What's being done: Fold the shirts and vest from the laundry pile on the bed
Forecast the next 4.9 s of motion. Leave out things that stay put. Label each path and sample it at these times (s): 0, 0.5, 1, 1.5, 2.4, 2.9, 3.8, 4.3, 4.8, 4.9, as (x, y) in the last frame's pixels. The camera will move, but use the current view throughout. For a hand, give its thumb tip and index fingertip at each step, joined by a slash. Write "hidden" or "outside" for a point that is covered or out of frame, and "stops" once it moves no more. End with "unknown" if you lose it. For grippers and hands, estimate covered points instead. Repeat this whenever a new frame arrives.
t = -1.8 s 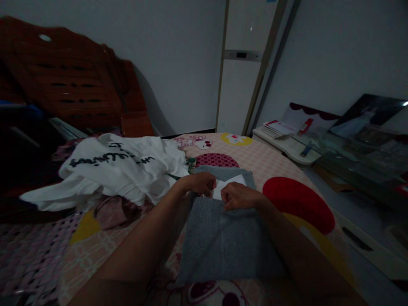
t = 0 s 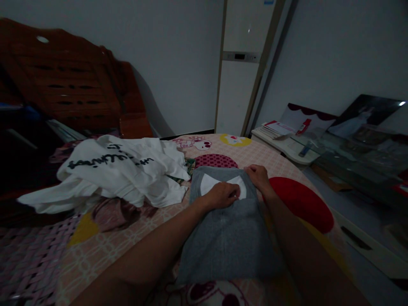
gray knit vest with white neckline: (226, 222) (226, 222) (226, 221) (226, 221) (228, 245) (230, 243) stops
left hand: (235, 199)/(238, 198) (234, 198)/(236, 193) (196, 171)/(194, 170) (201, 170)/(200, 166) (209, 222)/(206, 221) (231, 219)/(236, 194) (203, 192)/(201, 199) (201, 209)/(197, 206) (205, 204)/(201, 203) (205, 204)/(203, 201)
right hand: (245, 168)/(244, 173) (244, 170)/(241, 170) (242, 175)/(242, 172) (243, 174)/(246, 171) (255, 212)/(252, 214) (248, 190)/(240, 187) (240, 199)/(241, 201) (242, 203)/(245, 203) (243, 201)/(242, 202) (242, 197)/(240, 200)

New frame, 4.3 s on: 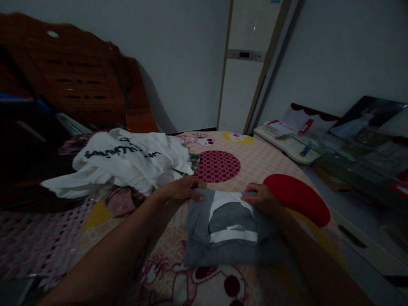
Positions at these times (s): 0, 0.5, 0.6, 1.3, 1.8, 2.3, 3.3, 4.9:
gray knit vest with white neckline: (232, 228) (232, 229) (232, 230) (238, 228) (286, 176) (286, 177) (299, 180) (299, 180)
white shirt with black lettering: (129, 158) (129, 158) (129, 158) (129, 158) (129, 158) (129, 158) (130, 159) (181, 163)
left hand: (204, 200)/(200, 198) (209, 196)/(204, 196) (208, 196)/(206, 193) (207, 183)/(205, 186) (210, 183)/(206, 186) (209, 183)/(206, 187) (181, 174)/(187, 172) (206, 180)/(210, 178)
right hand: (242, 197)/(246, 197) (244, 195)/(243, 196) (243, 191)/(241, 194) (227, 195)/(238, 198) (297, 162)/(300, 165) (293, 166)/(295, 168) (236, 183)/(232, 179) (258, 178)/(255, 175)

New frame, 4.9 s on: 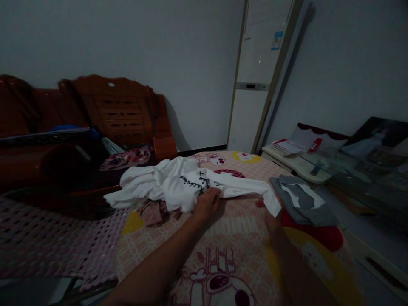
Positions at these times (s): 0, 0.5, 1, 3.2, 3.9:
white shirt with black lettering: (203, 184) (220, 187) (225, 191) (245, 207) (247, 209)
left hand: (219, 197)/(222, 195) (198, 189)/(200, 179) (200, 189)/(202, 186) (206, 183)/(210, 185) (225, 199)/(226, 198)
right hand: (266, 197)/(263, 194) (285, 196)/(281, 187) (276, 192)/(276, 183) (264, 193)/(261, 198) (261, 198)/(260, 195)

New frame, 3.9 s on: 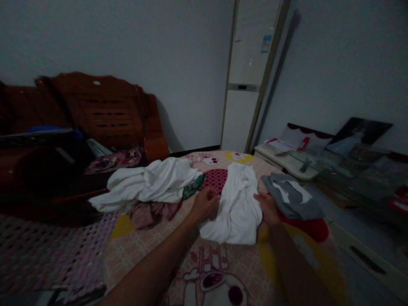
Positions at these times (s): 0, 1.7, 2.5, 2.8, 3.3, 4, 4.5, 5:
white shirt with black lettering: (238, 206) (231, 200) (231, 227) (233, 228) (235, 229) (231, 227) stops
right hand: (253, 195)/(252, 193) (270, 195)/(267, 187) (273, 214)/(279, 216) (266, 213)/(268, 212) (258, 203)/(262, 209) (258, 204)/(260, 208) (259, 184)/(258, 189) unknown

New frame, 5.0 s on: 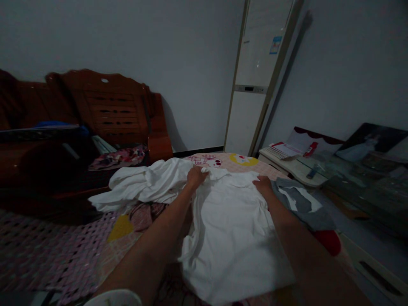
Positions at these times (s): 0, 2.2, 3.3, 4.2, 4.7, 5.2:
white shirt with black lettering: (233, 232) (233, 218) (234, 218) (235, 209) (236, 211) (238, 228)
left hand: (207, 173)/(204, 173) (195, 230)/(194, 227) (228, 299)/(240, 282) (234, 256)/(226, 252) (208, 260)/(217, 266) (220, 260)/(215, 259)

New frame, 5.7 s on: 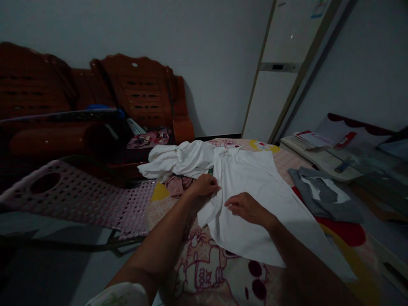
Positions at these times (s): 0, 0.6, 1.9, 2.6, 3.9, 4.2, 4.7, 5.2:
left hand: (219, 187)/(215, 191) (224, 187)/(219, 188) (226, 179)/(222, 181) (228, 168)/(226, 160) (231, 160)/(234, 159) (222, 159)/(223, 159) (228, 156)/(233, 153) (224, 156)/(227, 150)
right hand: (232, 209)/(224, 209) (220, 216)/(216, 216) (229, 215)/(220, 211) (233, 212)/(227, 209) (245, 214)/(238, 214) (238, 204)/(237, 205) (241, 204)/(238, 203) (241, 204)/(238, 201)

